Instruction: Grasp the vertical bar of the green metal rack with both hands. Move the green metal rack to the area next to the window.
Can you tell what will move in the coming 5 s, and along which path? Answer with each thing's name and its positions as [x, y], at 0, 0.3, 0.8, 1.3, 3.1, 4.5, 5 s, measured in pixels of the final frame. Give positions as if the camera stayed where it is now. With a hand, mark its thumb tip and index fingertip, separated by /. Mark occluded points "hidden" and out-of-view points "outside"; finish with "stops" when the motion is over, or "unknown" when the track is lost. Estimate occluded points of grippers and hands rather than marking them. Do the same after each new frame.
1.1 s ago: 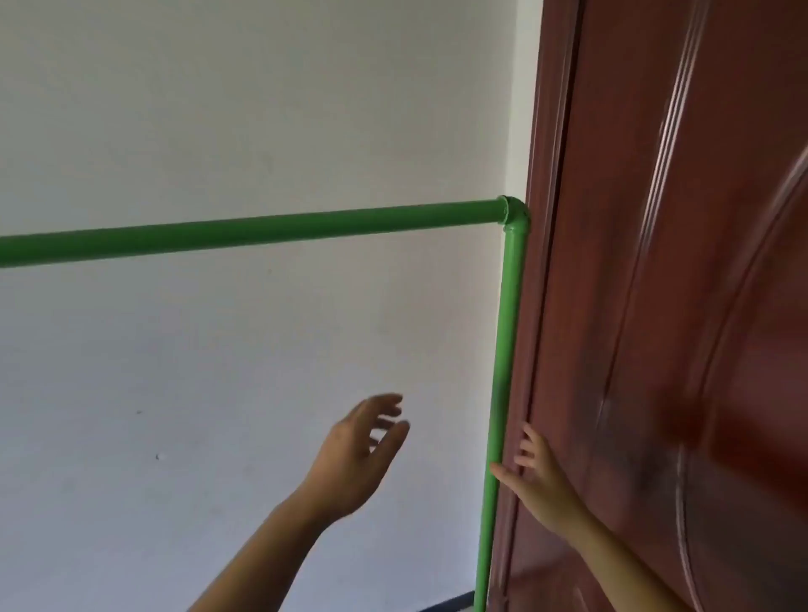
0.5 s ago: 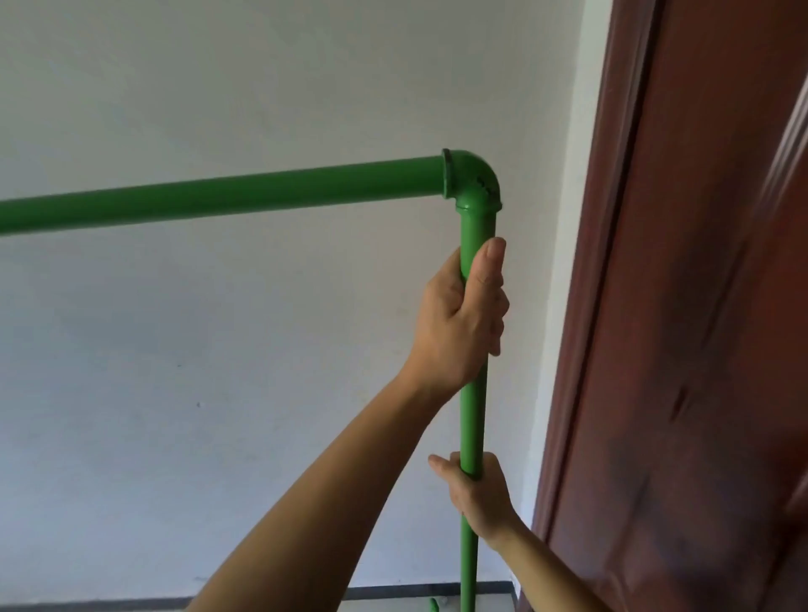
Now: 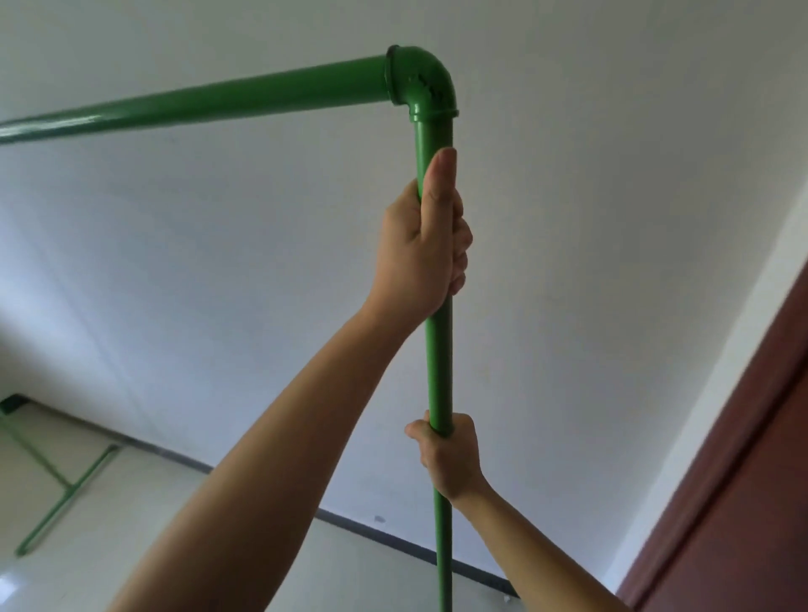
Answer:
green metal pipe rack: [438, 322] [250, 348] [140, 358] [197, 314] [168, 270] [5, 253] outside
left hand: [443, 155]/[461, 215] [233, 188]/[266, 248] [127, 243]/[164, 285] [157, 230]/[204, 269] outside outside outside
right hand: [409, 433]/[433, 451] [286, 443]/[307, 456] [211, 443]/[221, 456] [226, 430]/[240, 444] [212, 419]/[230, 429] [79, 392]/[88, 396] [17, 355]/[41, 347]

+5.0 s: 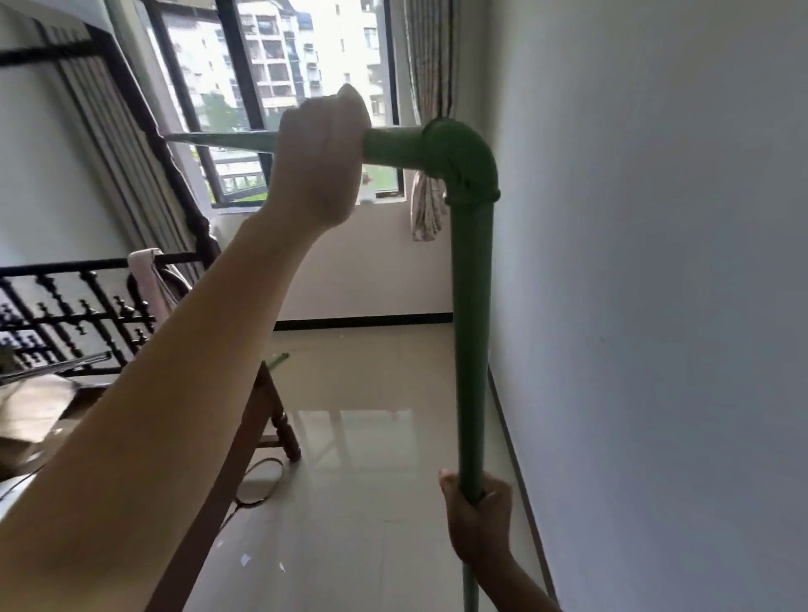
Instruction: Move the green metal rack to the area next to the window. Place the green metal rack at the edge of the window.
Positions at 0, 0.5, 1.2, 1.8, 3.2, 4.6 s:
green metal pipe rack: [471, 315] [432, 214] [439, 187] [466, 174] [421, 153] [436, 140]
left hand: [361, 135]/[368, 151] [349, 76]/[342, 100] [378, 111]/[376, 112] [400, 112]/[398, 117] [380, 110]/[359, 105] [413, 116]/[405, 112]
right hand: [440, 473]/[464, 510] [420, 348]/[432, 367] [427, 283]/[435, 291] [453, 250]/[461, 256] [419, 204]/[427, 208] [429, 176]/[433, 189]

